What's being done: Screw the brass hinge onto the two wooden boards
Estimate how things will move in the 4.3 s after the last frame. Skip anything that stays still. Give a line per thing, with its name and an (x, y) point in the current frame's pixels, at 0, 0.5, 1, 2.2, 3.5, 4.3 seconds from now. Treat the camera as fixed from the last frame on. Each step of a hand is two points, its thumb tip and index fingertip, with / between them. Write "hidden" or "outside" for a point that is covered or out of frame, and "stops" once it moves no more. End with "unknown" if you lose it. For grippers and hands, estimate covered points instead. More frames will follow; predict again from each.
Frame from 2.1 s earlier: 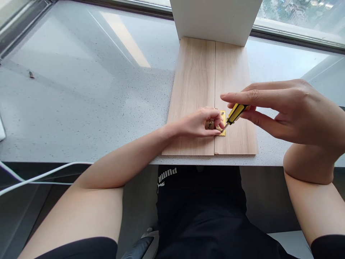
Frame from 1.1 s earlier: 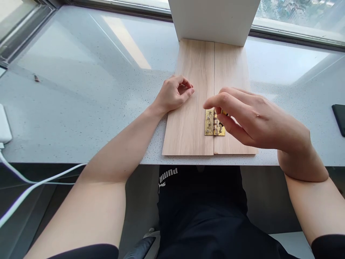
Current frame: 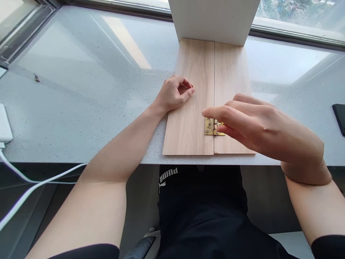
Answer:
yellow and black screwdriver: (223, 120) (222, 124) (226, 122) (233, 119) (228, 121) (230, 121)
right hand: (228, 123)/(212, 128) (227, 124)/(216, 129) (230, 121)/(217, 125) (221, 118)/(231, 125) (230, 123)/(221, 128) (227, 123)/(229, 128)

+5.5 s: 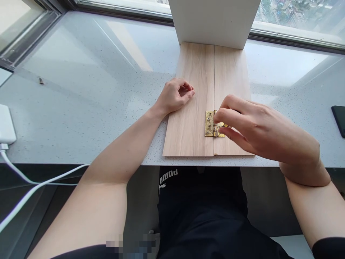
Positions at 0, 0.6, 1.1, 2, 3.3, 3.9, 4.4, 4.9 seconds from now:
yellow and black screwdriver: (226, 125) (229, 122) (226, 128) (225, 125) (226, 126) (225, 124) (232, 119) (229, 121)
right hand: (228, 124)/(221, 128) (214, 123)/(232, 126) (228, 126)/(220, 129) (217, 129)/(233, 136) (224, 131)/(230, 136) (222, 130)/(218, 127) (226, 122)/(233, 129) (224, 124)/(226, 126)

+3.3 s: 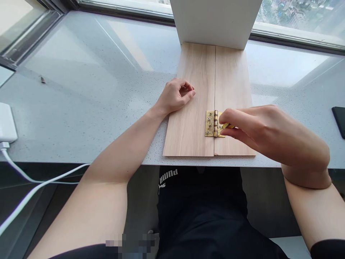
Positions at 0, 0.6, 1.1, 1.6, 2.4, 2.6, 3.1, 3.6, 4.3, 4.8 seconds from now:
yellow and black screwdriver: (226, 126) (226, 125) (233, 120) (230, 121) (225, 124) (232, 121) (222, 127) (222, 125) (227, 116) (225, 119)
right hand: (225, 131)/(230, 136) (223, 130)/(219, 127) (227, 123)/(233, 130) (225, 124)/(226, 127) (223, 124)/(228, 131) (219, 118)/(234, 128) (220, 130)/(221, 134) (225, 127)/(217, 131) (213, 121)/(224, 120) unknown

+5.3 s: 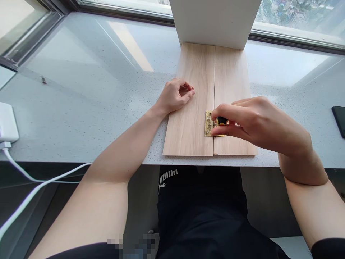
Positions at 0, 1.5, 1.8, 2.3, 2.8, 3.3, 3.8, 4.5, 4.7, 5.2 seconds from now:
yellow and black screwdriver: (222, 121) (220, 120) (218, 119) (225, 117) (224, 125) (240, 103) (238, 74) (234, 80) stops
right hand: (210, 131)/(215, 129) (210, 132)/(209, 130) (215, 129)/(220, 131) (216, 124)/(216, 123) (221, 131)/(220, 135) (220, 111)/(233, 109) (232, 76)/(239, 73) (236, 86)/(235, 82) stops

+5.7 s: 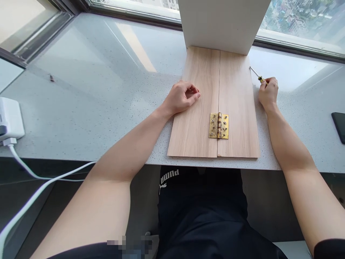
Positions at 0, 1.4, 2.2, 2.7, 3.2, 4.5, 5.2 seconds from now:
yellow and black screwdriver: (261, 79) (254, 86) (272, 79) stops
light wooden board: (198, 101) (198, 101) (198, 101) (199, 99) (198, 97) (204, 89) (195, 96)
light wooden board: (237, 103) (237, 103) (237, 103) (236, 101) (241, 97) (232, 91) (239, 101)
left hand: (198, 96)/(195, 96) (198, 96)/(195, 95) (190, 139)/(176, 127) (186, 138)/(176, 127) (174, 134)/(175, 124) (196, 142)/(189, 117) (170, 141)/(168, 124)
right hand: (262, 80)/(261, 81) (254, 85)/(257, 85) (247, 143)/(254, 136) (246, 144)/(254, 135) (249, 144)/(261, 127) (232, 147)/(241, 123) (252, 146)/(258, 131)

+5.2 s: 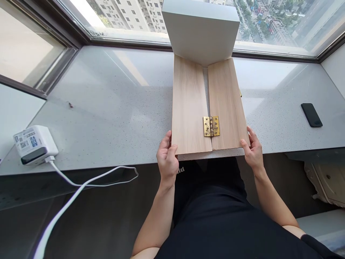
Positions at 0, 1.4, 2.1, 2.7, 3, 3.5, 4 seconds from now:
yellow and black screwdriver: (241, 95) (241, 95) (241, 95) (241, 95) (238, 90) (231, 86) (216, 99)
left hand: (174, 143)/(170, 130) (176, 142)/(173, 130) (186, 144)/(172, 131) (186, 139)/(174, 127) (185, 137)/(176, 127) (186, 137)/(178, 128) (184, 131)/(176, 120)
right hand: (240, 138)/(245, 126) (238, 139)/(241, 128) (238, 140)/(239, 131) (240, 113)/(242, 113) (238, 91)/(242, 88) (226, 91)/(229, 89) (222, 99)/(224, 94)

